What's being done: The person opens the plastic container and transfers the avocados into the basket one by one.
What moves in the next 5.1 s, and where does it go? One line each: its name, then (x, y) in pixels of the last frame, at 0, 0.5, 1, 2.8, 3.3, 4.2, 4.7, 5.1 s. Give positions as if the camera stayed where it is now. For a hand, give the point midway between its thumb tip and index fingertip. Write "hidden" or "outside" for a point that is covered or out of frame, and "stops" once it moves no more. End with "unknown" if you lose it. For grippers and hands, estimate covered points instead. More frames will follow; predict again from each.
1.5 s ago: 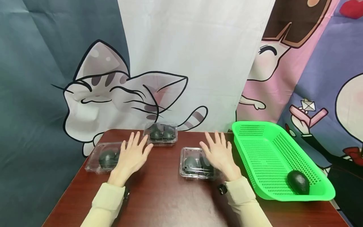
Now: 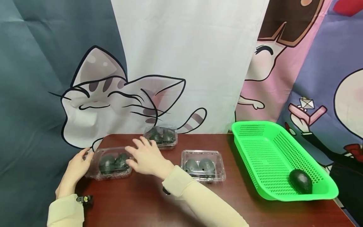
left hand: (88, 151) (86, 156) (94, 161) unknown
right hand: (124, 155) (110, 159) (92, 179) (86, 182) (85, 175) (105, 181) (114, 177) (115, 174)

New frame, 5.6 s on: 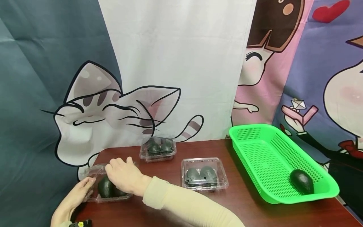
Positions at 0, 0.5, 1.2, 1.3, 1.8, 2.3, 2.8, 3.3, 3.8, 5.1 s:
clear plastic clamshell container: (111, 181) (111, 179) (114, 175) stops
right hand: (112, 175) (112, 167) (113, 142) (114, 140) (122, 138) (125, 146) (122, 151) (112, 157) (101, 176) (100, 189)

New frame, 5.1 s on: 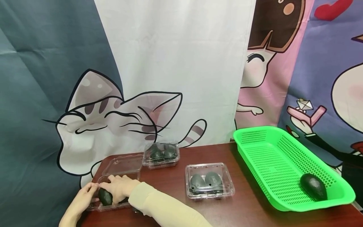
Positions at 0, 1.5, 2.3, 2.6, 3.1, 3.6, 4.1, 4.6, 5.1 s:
dark green avocado: (106, 195) (115, 177) (184, 136) (208, 131) (242, 132) (253, 141) (258, 148) (258, 149) (263, 153)
right hand: (102, 198) (113, 179) (182, 138) (207, 132) (241, 133) (252, 140) (259, 149) (258, 151) (254, 144)

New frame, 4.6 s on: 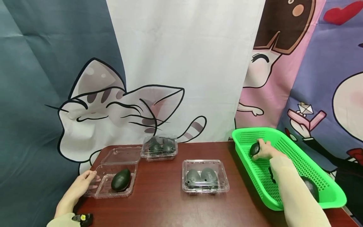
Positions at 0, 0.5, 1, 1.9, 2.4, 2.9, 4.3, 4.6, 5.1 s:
dark green avocado: (121, 180) (121, 180) (121, 180) (121, 180) (121, 180) (120, 182) (119, 169) (129, 159) (170, 133)
right hand: (255, 151) (252, 144) (232, 129) (151, 155) (111, 172) (107, 181) (113, 175) (125, 164) (165, 137)

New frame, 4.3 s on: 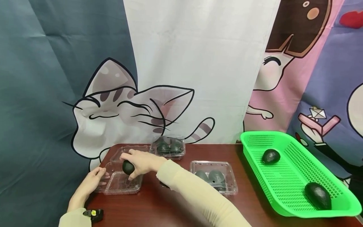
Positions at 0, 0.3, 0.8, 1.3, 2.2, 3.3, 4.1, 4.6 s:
dark green avocado: (129, 167) (139, 158) (179, 133) (214, 130) (251, 137) (289, 154) (286, 159) (284, 160)
right hand: (123, 172) (135, 162) (175, 137) (210, 134) (247, 139) (283, 152) (282, 160) (278, 159)

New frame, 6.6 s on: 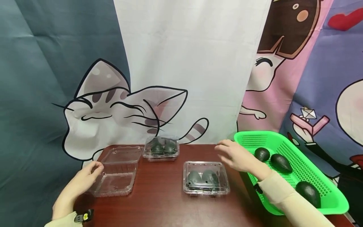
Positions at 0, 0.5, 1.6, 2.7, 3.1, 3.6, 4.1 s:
left hand: (102, 168) (123, 162) (153, 151) (141, 146) (144, 150) stops
right hand: (217, 154) (199, 164) (166, 161) (150, 156) (147, 157) stops

